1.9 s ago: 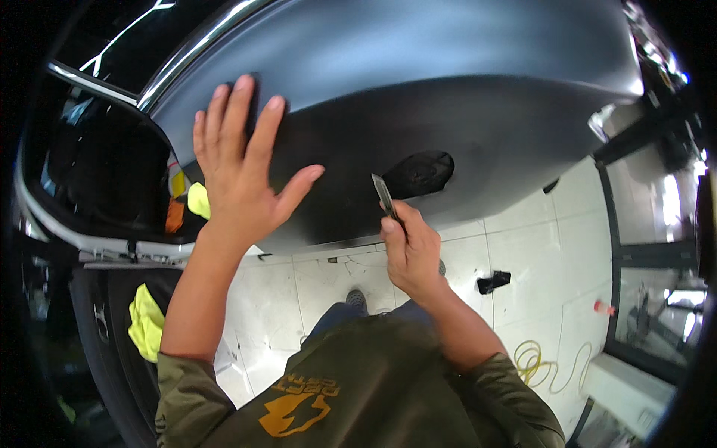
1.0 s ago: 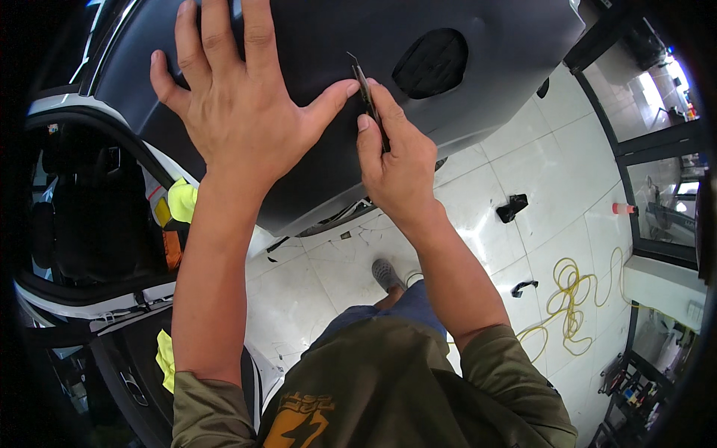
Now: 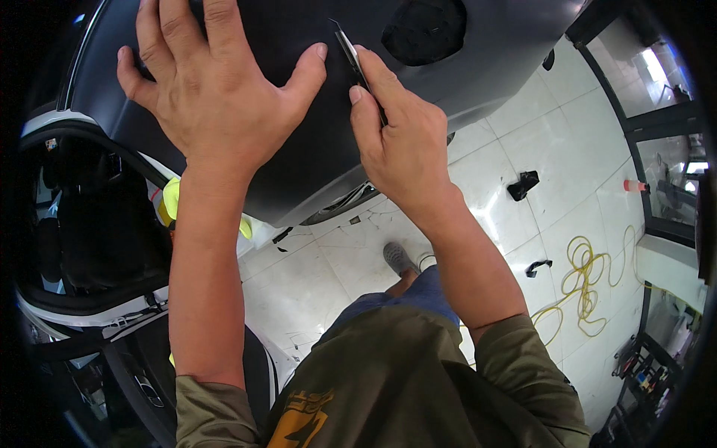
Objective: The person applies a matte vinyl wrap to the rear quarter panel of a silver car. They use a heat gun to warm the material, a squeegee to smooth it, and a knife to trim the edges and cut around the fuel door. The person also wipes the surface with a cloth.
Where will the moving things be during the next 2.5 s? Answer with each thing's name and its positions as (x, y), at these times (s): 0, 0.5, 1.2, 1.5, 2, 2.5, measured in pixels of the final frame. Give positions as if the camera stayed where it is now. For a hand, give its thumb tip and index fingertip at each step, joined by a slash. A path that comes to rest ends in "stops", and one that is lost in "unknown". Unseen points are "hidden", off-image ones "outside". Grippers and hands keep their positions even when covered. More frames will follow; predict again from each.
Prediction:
snap-off utility knife: (356, 65) (350, 62) (362, 78) (368, 85) (373, 98) (377, 108)
left hand: (263, 50)/outside (319, 51)/outside (242, 44)/outside (241, 43)/outside unknown
right hand: (357, 95)/(360, 54) (353, 96)/(356, 56) (368, 112)/(370, 73) (373, 117)/(375, 79) (379, 129)/(381, 94) (383, 138)/(384, 107)

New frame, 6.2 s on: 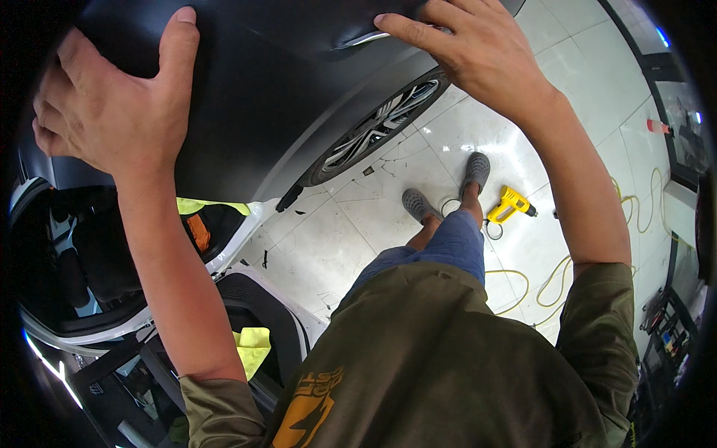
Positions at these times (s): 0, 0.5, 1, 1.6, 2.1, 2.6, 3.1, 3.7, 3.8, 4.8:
snap-off utility knife: (379, 35) (393, 25) (412, 11) outside outside outside outside (503, 13) outside outside
matte vinyl cutout piece: (303, 18) (303, 18) (303, 18) (303, 18) (303, 18) (303, 18) (303, 18) (303, 18) (303, 18) (318, 14)
right hand: (440, 46)/(388, 23) (452, 33)/(403, 10) (470, 16)/outside (499, 1)/outside outside outside outside (517, 26)/(503, 15) (494, 2)/outside (354, 3)/(364, 6)

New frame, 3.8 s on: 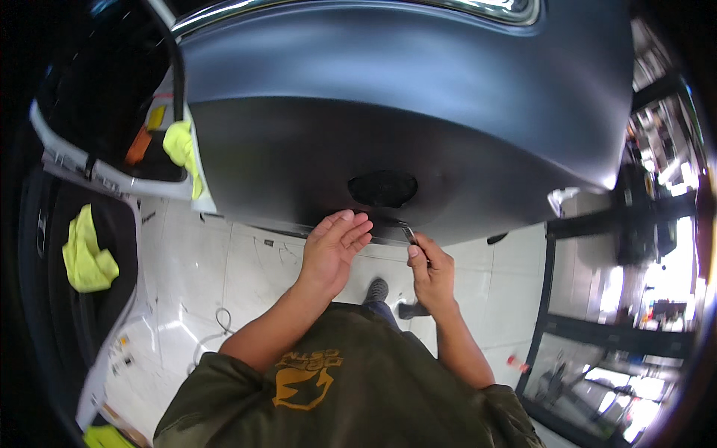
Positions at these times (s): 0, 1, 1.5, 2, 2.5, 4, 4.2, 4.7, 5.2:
snap-off utility knife: (412, 239) (360, 186) (357, 195) (371, 189) (400, 209) (423, 235) (437, 195) (412, 123) (379, 129)
matte vinyl cutout piece: (378, 212) (342, 187) (344, 204) (348, 186) (360, 200) (358, 207) (362, 205) (348, 167) (362, 166)
left hand: (347, 216)/(353, 210) (332, 219)/(325, 202) (324, 217)/(328, 205) (348, 200)/(347, 199) (371, 242)/(350, 210) (337, 214)/(322, 194) (337, 199)/(326, 190) (363, 195)/(362, 192) (346, 171)/(341, 163)
right hand: (409, 248)/(410, 235) (357, 199)/(360, 199) (350, 213)/(346, 204) (365, 207)/(358, 190) (391, 226)/(380, 203) (431, 252)/(421, 232) (452, 218)/(440, 195) (445, 148)/(427, 125) (433, 135)/(399, 116)

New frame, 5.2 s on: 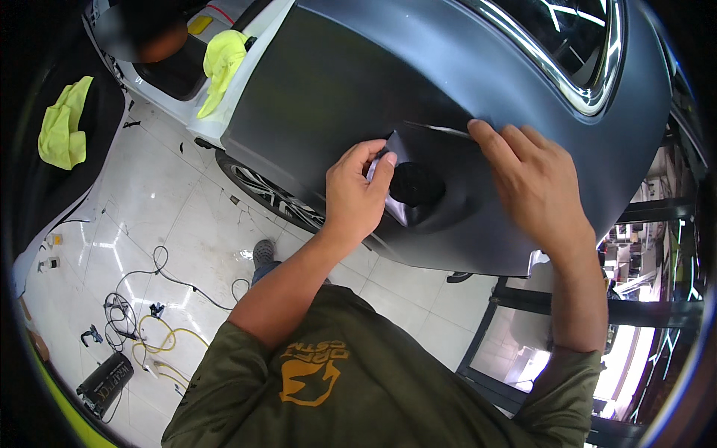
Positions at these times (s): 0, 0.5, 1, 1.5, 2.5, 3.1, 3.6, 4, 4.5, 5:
snap-off utility knife: (457, 133) (430, 129) (423, 125) (431, 125) (447, 133) (453, 148) (462, 161) (468, 173) (480, 187) (489, 199)
matte vinyl cutout piece: (399, 159) (407, 152) (408, 150) (408, 151) (410, 148) (412, 148) (415, 153) (424, 157) (431, 166) (437, 176)
left hand: (388, 156)/(383, 148) (392, 147)/(387, 143) (394, 145)/(389, 142) (394, 145)/(390, 144) (394, 147)/(389, 143) (390, 149)/(387, 143) (386, 153)/(386, 147) (382, 156)/(383, 151) (377, 160)/(378, 155) (372, 167)/(371, 162)
right hand: (495, 159)/(481, 132) (476, 133)/(447, 111) (461, 140)/(461, 121) (467, 136)/(460, 116) (491, 152)/(470, 134) (482, 177)/(471, 156) (483, 190)/(475, 170) (483, 202)/(482, 184) (494, 214)/(491, 197) (498, 227)/(500, 210)

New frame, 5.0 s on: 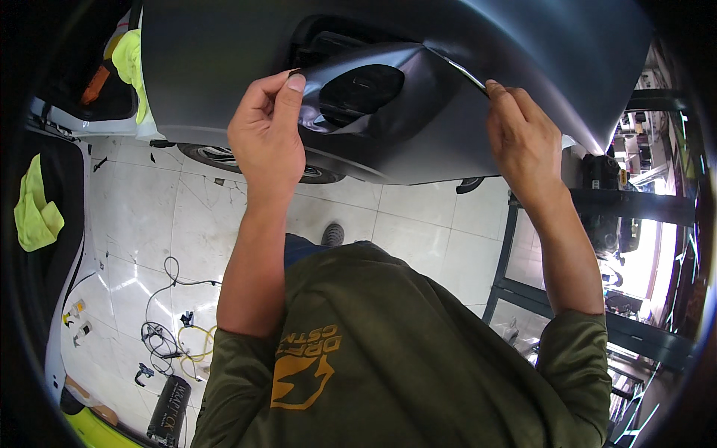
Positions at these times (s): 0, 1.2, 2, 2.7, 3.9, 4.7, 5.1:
snap-off utility knife: (470, 76) (483, 101) (461, 118) (457, 146) (436, 126) (423, 132) (416, 138)
matte vinyl cutout piece: (387, 60) (401, 79) (403, 83) (419, 101) (420, 104) stops
left hand: (298, 78)/(297, 74) (288, 87)/(287, 82) (284, 81)/(286, 74) (353, 98)/(368, 32) (401, 56)/(410, 51) stops
right hand: (494, 110)/(489, 86) (495, 132)/(495, 110) (463, 149)/(469, 132) (443, 166)/(453, 156) (426, 148)/(435, 139) (410, 154)/(418, 148) (402, 160)/(408, 154)

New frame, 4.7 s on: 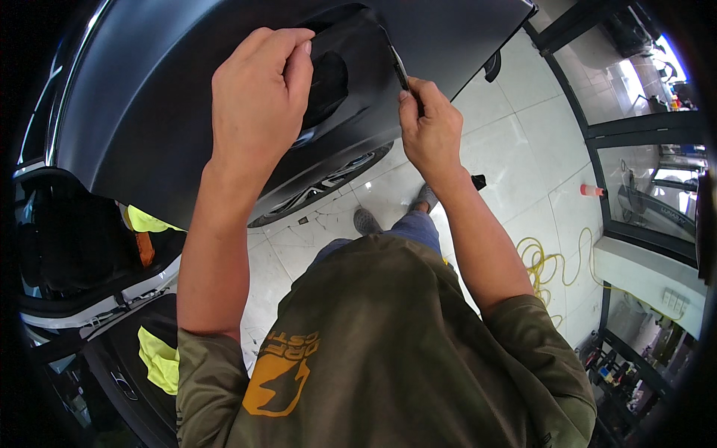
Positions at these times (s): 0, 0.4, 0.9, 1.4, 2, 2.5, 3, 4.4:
snap-off utility knife: (400, 69) (401, 78) (401, 82) (401, 93) (397, 106) (400, 111) (394, 113) (383, 125)
matte vinyl cutout piece: (352, 71) (354, 70) (357, 77) (353, 78) (348, 79) (352, 84) (351, 85) hidden
left hand: (307, 44)/(311, 34) (308, 46)/(310, 32) (341, 125)/(321, 80) (328, 115)/(315, 77) (322, 124)/(316, 77) stops
right hand: (407, 95)/(409, 86) (407, 105)/(407, 96) (406, 109)/(408, 101) (404, 119)/(407, 111) (399, 129)/(403, 120) (400, 129)/(405, 120) (396, 135)/(400, 128) (379, 145)/(386, 144)

